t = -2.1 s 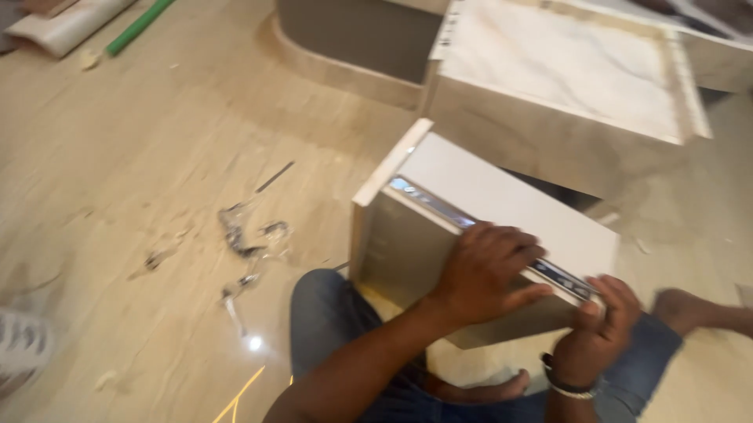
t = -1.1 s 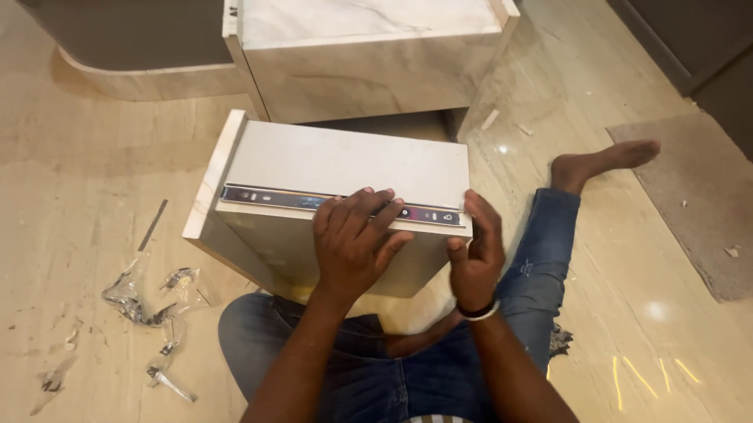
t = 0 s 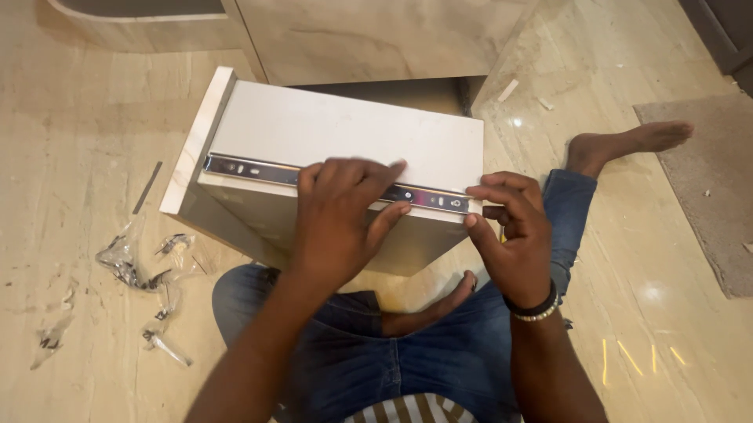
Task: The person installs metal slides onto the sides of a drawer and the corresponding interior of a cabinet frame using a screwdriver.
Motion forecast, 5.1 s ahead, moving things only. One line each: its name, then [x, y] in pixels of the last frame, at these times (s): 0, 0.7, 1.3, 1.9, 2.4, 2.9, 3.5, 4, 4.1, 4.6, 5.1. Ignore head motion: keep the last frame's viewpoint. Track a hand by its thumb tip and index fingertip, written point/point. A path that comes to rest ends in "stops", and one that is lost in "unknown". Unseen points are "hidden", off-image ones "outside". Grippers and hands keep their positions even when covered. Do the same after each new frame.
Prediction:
white drawer box with metal slide: [329, 174] [318, 171] [327, 163] [329, 165] [327, 153] [333, 174] [353, 207] [294, 227] [298, 219] [309, 196] [318, 187]
left hand: [407, 212]/[400, 178] [394, 203]/[388, 181] [396, 213]/[390, 188] [396, 222]/[387, 195] [398, 213]/[392, 186] [408, 211]/[398, 190] [407, 224]/[397, 202] [370, 236]/[356, 216] [376, 234]/[362, 213] [395, 222]/[384, 203] [398, 223]/[391, 201]
right hand: [466, 219]/[472, 194] [449, 208]/[455, 184] [470, 165]/[470, 162] [441, 143]/[457, 134] [450, 134]/[467, 126] [476, 205]/[465, 180] [426, 232]/[439, 210] [396, 244]/[411, 205] [404, 242]/[421, 205] [428, 234]/[439, 205] [447, 232]/[450, 213]

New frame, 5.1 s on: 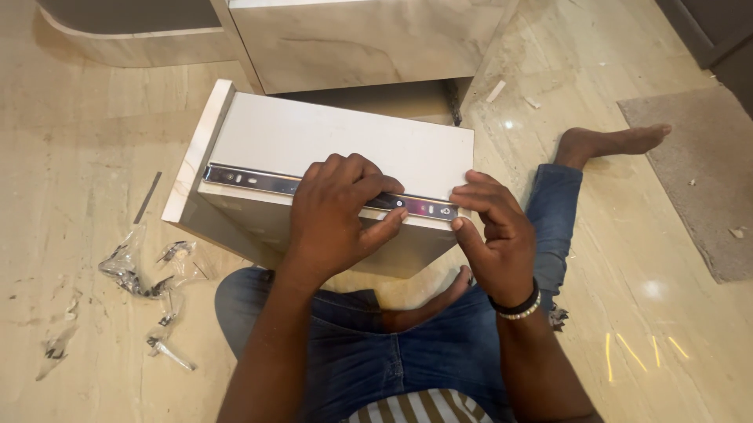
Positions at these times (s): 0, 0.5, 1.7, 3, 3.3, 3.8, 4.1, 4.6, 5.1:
white drawer box with metal slide: [324, 182] [329, 186] [140, 184] [95, 190] [97, 202] [97, 191] [116, 204] [208, 199] [208, 199]
marble-front drawer: [367, 45] [367, 45] [367, 45] [379, 50] [388, 47] [378, 44] [380, 58] [362, 51] [362, 51]
left hand: [404, 214]/[396, 192] [407, 214]/[397, 193] [213, 180]/[165, 153] [166, 159]/[114, 131] [174, 176]/[120, 146] [198, 169]/[138, 141] [205, 186]/[147, 159] [236, 184]/[216, 181] [383, 201]/[376, 202]
right hand: [452, 221]/[454, 203] [464, 220]/[457, 200] [255, 135]/[242, 126] [362, 37]/outside [374, 33]/outside [388, 37]/outside [391, 43]/[399, 4] [420, 127]/[437, 113] [431, 144]/[440, 138]

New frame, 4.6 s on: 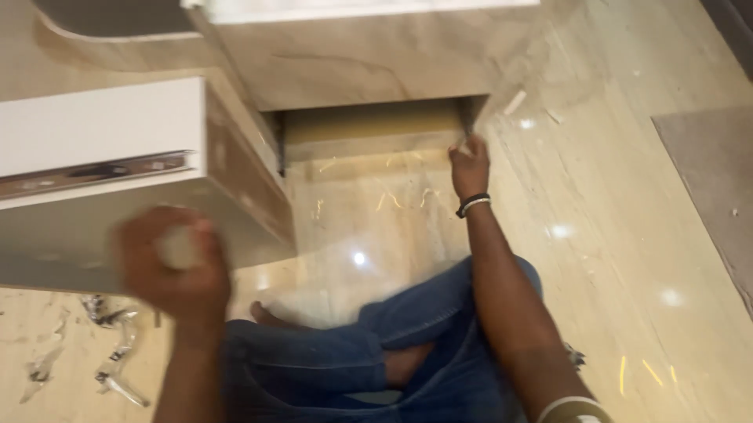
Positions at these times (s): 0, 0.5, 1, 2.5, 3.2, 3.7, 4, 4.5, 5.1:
green and yellow screwdriver: [511, 266] [511, 266] [511, 266] [511, 266] [511, 266] [543, 256] [527, 174] [389, 193] [390, 172]
metal cabinet slide rail: [467, 120] [467, 120] [469, 124] [472, 144] [473, 137] [473, 137] [473, 137] [473, 137] [471, 128]
left hand: [233, 209]/[212, 205] [400, 219]/[393, 219] [407, 260]/[403, 261] [408, 265]/[406, 263] [408, 265]/[404, 264] [413, 274]/[412, 274] [419, 246]/[414, 241] [378, 207]/[376, 201] [377, 187]/[376, 181]
right hand: [448, 143]/[467, 129] [458, 160]/[469, 154] [460, 157]/[474, 146] [483, 153]/[475, 158] [498, 197]/[499, 201] [536, 263]/[538, 271] [530, 167]/[525, 168] [439, 156]/[433, 157] [444, 154]/[474, 140]

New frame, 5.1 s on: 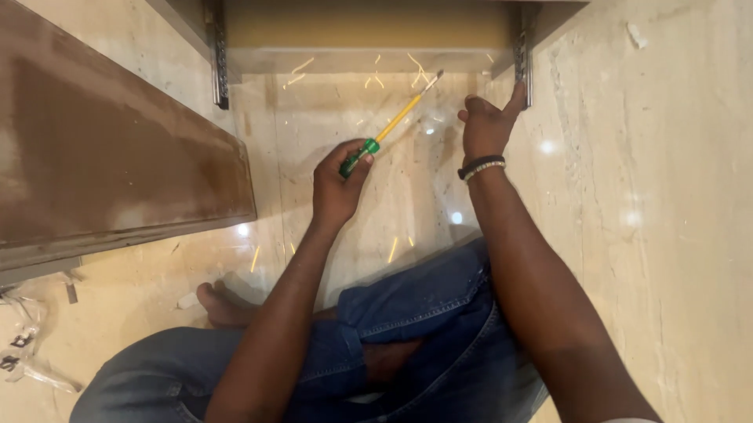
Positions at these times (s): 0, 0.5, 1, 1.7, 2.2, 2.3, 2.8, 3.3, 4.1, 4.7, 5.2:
green and yellow screwdriver: [389, 127] [408, 60] [418, 121] [404, 203] [464, 108] [465, 110] [441, 103] [441, 110] [385, 244] [369, 211] [374, 210]
metal cabinet slide rail: [524, 65] [507, 57] [512, 65] [506, 98] [506, 98] [506, 98] [503, 60] [528, 57] [518, 89] [512, 38] [495, 43]
left hand: [370, 154]/[367, 141] [393, 84]/[391, 76] [402, 148]/[398, 145] [382, 233]/[382, 214] [468, 156]/[487, 129] [483, 145]/[498, 124] [548, 105]/[522, 64] [525, 138]/[507, 91] [378, 225]/[398, 233] [378, 206]/[390, 218] [380, 213]/[391, 220]
right hand: [471, 98]/[519, 79] [515, 88]/[530, 72] [511, 84]/[517, 89] [395, 202]/[386, 200] [413, 154]/[409, 148] [426, 141]/[419, 139] [418, 118]/[414, 126] [418, 148]/[413, 141] [390, 266]/[394, 258] [509, 88]/[512, 74] [498, 85]/[502, 74]

